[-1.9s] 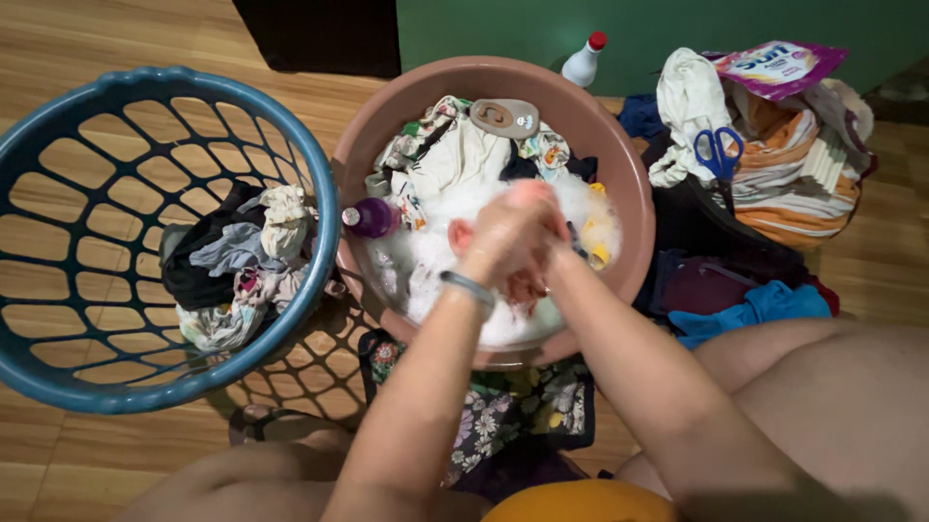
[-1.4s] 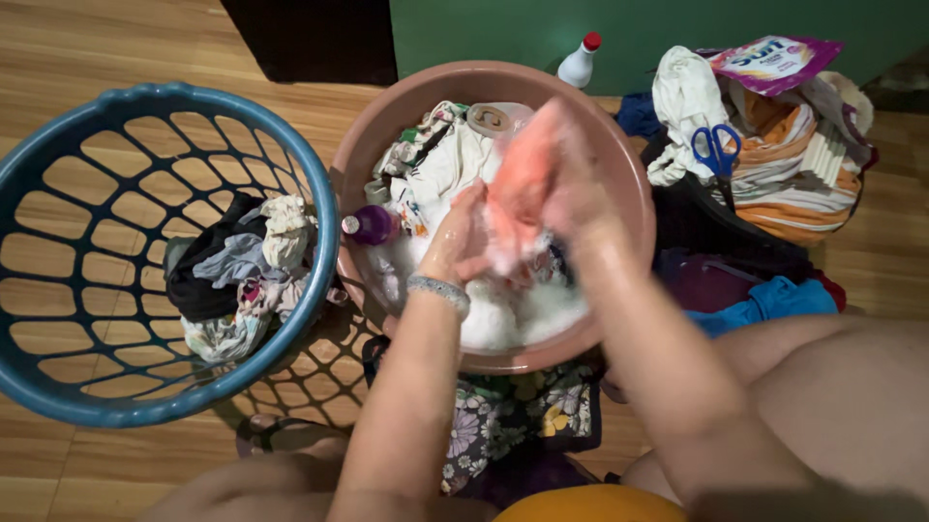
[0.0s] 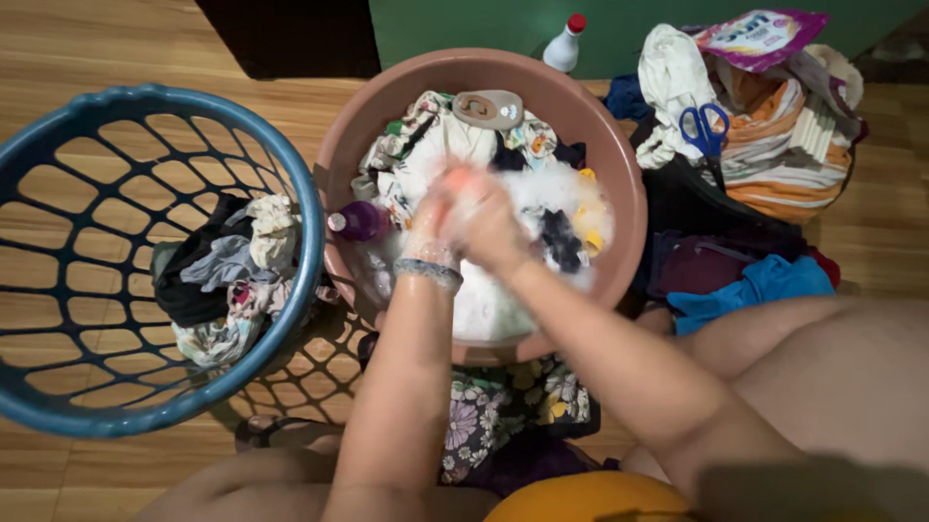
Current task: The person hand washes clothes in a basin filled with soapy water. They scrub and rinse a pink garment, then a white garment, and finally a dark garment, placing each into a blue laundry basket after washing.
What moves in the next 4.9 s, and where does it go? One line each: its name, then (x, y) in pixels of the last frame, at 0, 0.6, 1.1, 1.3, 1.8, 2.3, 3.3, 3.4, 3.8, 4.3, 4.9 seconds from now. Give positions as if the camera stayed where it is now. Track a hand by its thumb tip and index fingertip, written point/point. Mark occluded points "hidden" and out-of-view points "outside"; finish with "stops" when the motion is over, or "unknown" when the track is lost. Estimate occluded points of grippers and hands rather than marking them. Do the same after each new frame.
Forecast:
coral pink garment: (459, 188) (473, 194) (494, 192) (466, 225) (501, 196) (556, 192) (499, 231) (501, 230) (542, 214) (527, 187) (509, 202)
left hand: (443, 169)/(461, 168) (452, 180)/(468, 190) (476, 165)/(490, 148) (476, 190)/(486, 183) (483, 176)/(494, 193) (514, 192)/(513, 201) (494, 139)/(503, 167) (508, 147)/(497, 188) (507, 216)/(457, 210) (501, 156)/(504, 174) (514, 167)/(525, 160)
right hand: (463, 201)/(461, 184) (451, 195)/(457, 204) (491, 152)/(499, 139) (461, 203)/(461, 203) (500, 173)/(499, 175) (631, 105)/(597, 118) (501, 157)/(499, 165) (509, 190)/(523, 199) (597, 155)/(608, 164) (569, 132)/(555, 139) (508, 166)/(494, 132)

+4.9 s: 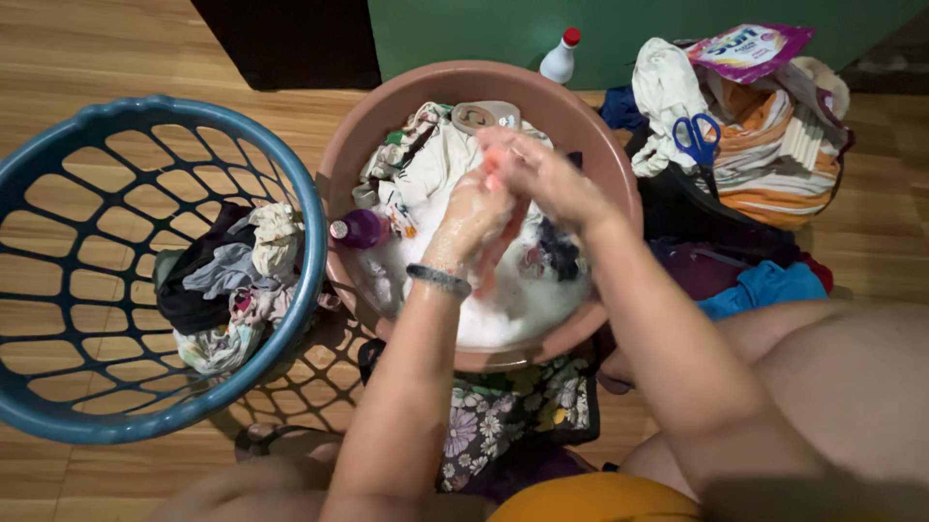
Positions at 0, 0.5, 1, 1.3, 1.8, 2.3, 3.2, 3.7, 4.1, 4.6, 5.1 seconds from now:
coral pink garment: (502, 210) (483, 187) (474, 182) (470, 204) (464, 257) (494, 222) (478, 221) (484, 221) (411, 161) (216, 288) (216, 288)
left hand: (507, 175)/(518, 168) (496, 122)/(505, 123) (487, 145)/(479, 142) (438, 189)/(440, 207) (478, 234)/(480, 234) (489, 199)/(498, 206) (522, 235)/(523, 236) (512, 234)/(497, 222) (439, 202)/(392, 197) (436, 245)/(435, 243) (469, 300)/(466, 293)
right hand: (500, 174)/(487, 141) (476, 244)/(476, 225) (475, 241)/(479, 226) (501, 216)/(502, 194) (470, 304)/(458, 289) (492, 187)/(483, 183) (457, 243)/(480, 217) (473, 200)/(481, 213) (409, 153)/(424, 131) (437, 195)/(435, 204) (523, 273)/(518, 254)

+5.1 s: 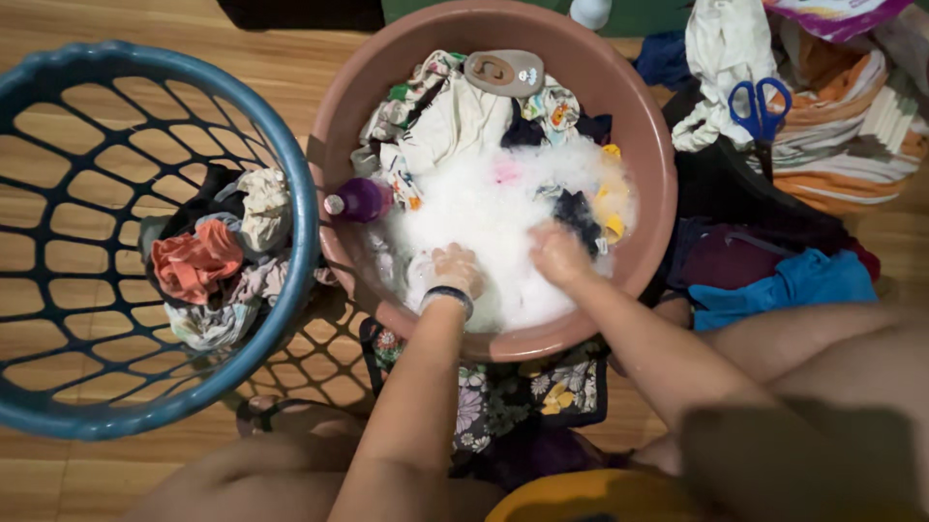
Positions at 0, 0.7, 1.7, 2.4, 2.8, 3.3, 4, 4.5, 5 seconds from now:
off-white garment with dark blue band: hidden (503, 237) (470, 227) (503, 188) (537, 203) (540, 152) (490, 208) (536, 189) (498, 156)
left hand: (475, 277)/(472, 269) (498, 247)/(493, 212) (462, 196)/(480, 198) (459, 141)/(461, 146) (531, 161)/(524, 156) (418, 89)/(497, 87) (482, 164)/(497, 172) (556, 143)/(560, 134) (511, 129)/(522, 134)
right hand: (534, 251)/(530, 230) (506, 255)/(513, 232) (461, 219)/(468, 206) (564, 165)/(557, 163) (590, 139)/(565, 126) (637, 129)/(585, 88) (489, 171)/(485, 181) (557, 135)/(541, 138) (512, 147)/(510, 113)

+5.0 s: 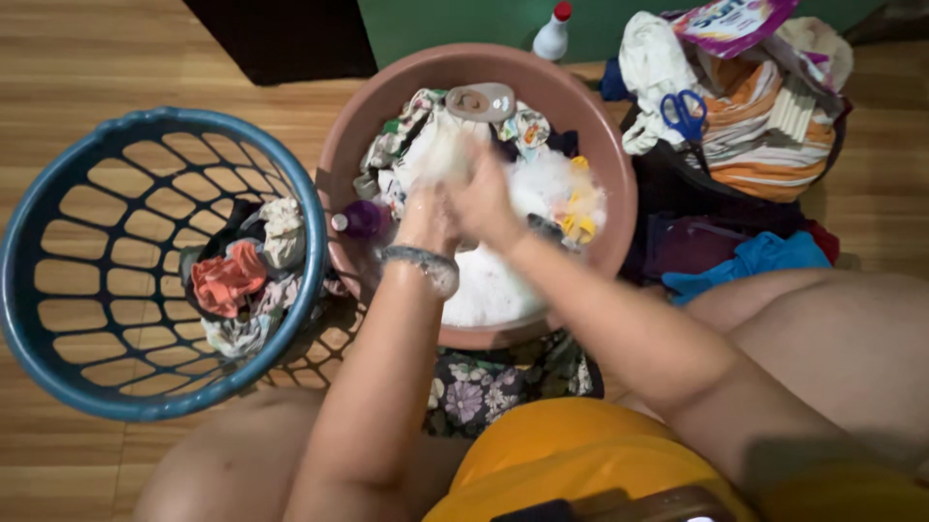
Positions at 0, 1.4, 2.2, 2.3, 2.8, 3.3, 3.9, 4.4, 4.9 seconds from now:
off-white garment with dark blue band: (450, 171) (472, 233) (481, 223) (481, 225) (476, 227) (471, 221) (471, 232) stops
left hand: (457, 148)/(472, 151) (457, 174)/(472, 189) (443, 154)/(463, 172) (441, 153)/(460, 165) (437, 150)/(454, 160) (442, 155)/(451, 171) (437, 180)/(445, 183) (435, 187)/(442, 193) (443, 198)/(452, 200)
right hand: (458, 162)/(455, 135) (474, 231)/(454, 195) (488, 224)/(490, 225) (495, 223)/(495, 228) (505, 270)/(507, 271) (601, 372)/(612, 387) (636, 357)/(654, 428) (649, 316)/(642, 339) (652, 347)/(684, 384)

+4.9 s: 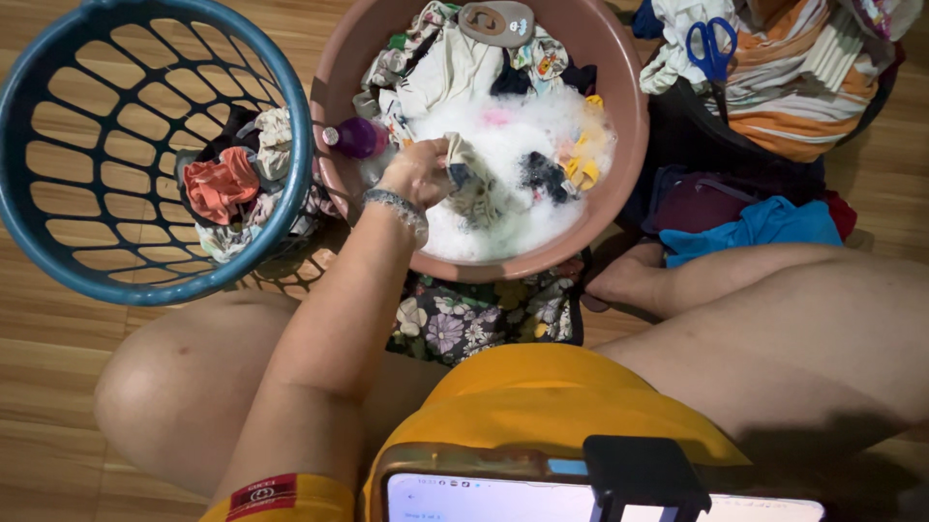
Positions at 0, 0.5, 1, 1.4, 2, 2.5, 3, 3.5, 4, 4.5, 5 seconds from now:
off-white garment with dark blue band: (469, 180) (466, 167) (474, 136) (475, 129) (489, 160) (465, 180) (477, 164) (479, 126) (476, 143) (488, 176) (451, 133)
left hand: (448, 139)/(457, 141) (450, 117)/(482, 132) (448, 91)/(469, 86) (462, 72)/(490, 96) (477, 121)/(484, 124) (447, 140)/(475, 141) (456, 132)/(471, 140) (486, 138)/(470, 141) (464, 124)/(473, 136) (493, 149)/(500, 156) (409, 75)/(426, 79)
right hand: (635, 319)/(661, 361) (648, 352)/(675, 397) (637, 320)/(643, 351) (648, 293)/(635, 285) (496, 195)/(496, 171) (465, 142)/(467, 139) (466, 137)/(472, 141) (516, 54)/(494, 63) (459, 85)/(452, 99) (480, 70)/(482, 93) (472, 126)/(465, 114)

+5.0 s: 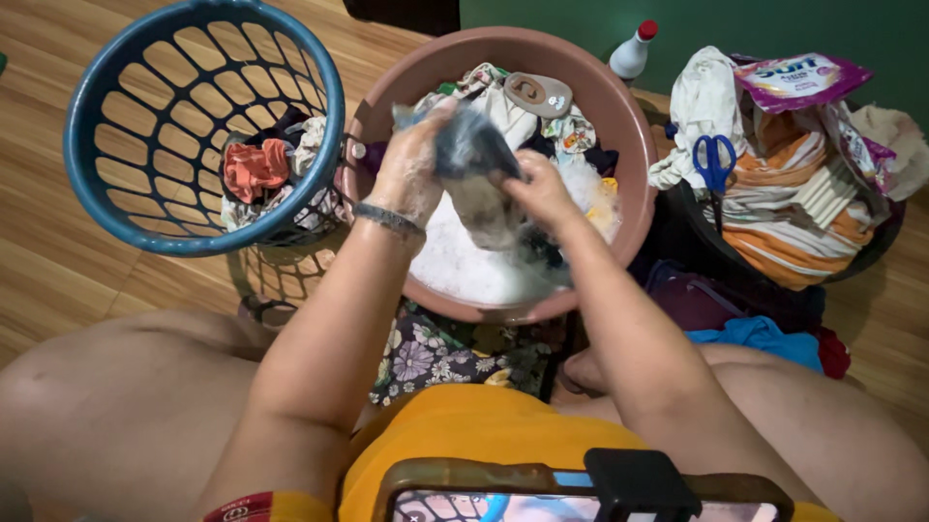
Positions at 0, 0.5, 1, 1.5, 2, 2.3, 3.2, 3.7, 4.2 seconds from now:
off-white garment with dark blue band: (476, 171) (483, 203) (507, 199) (523, 176) (489, 220) (493, 206) (475, 209) (468, 205) (494, 201)
left hand: (451, 114)/(466, 122) (481, 171)/(507, 184) (500, 171)/(517, 182) (486, 160)/(492, 196) (493, 211)/(501, 213) (504, 193)/(505, 204) (470, 146)/(469, 184) (471, 165)/(491, 187) (490, 176)/(509, 188)
right hand: (496, 169)/(494, 159) (478, 168)/(472, 162) (514, 151)/(513, 164) (547, 117)/(524, 131) (481, 195)/(485, 171) (480, 179)/(480, 181) (482, 178)/(478, 178) (463, 178)/(463, 190) (491, 163)/(492, 169)

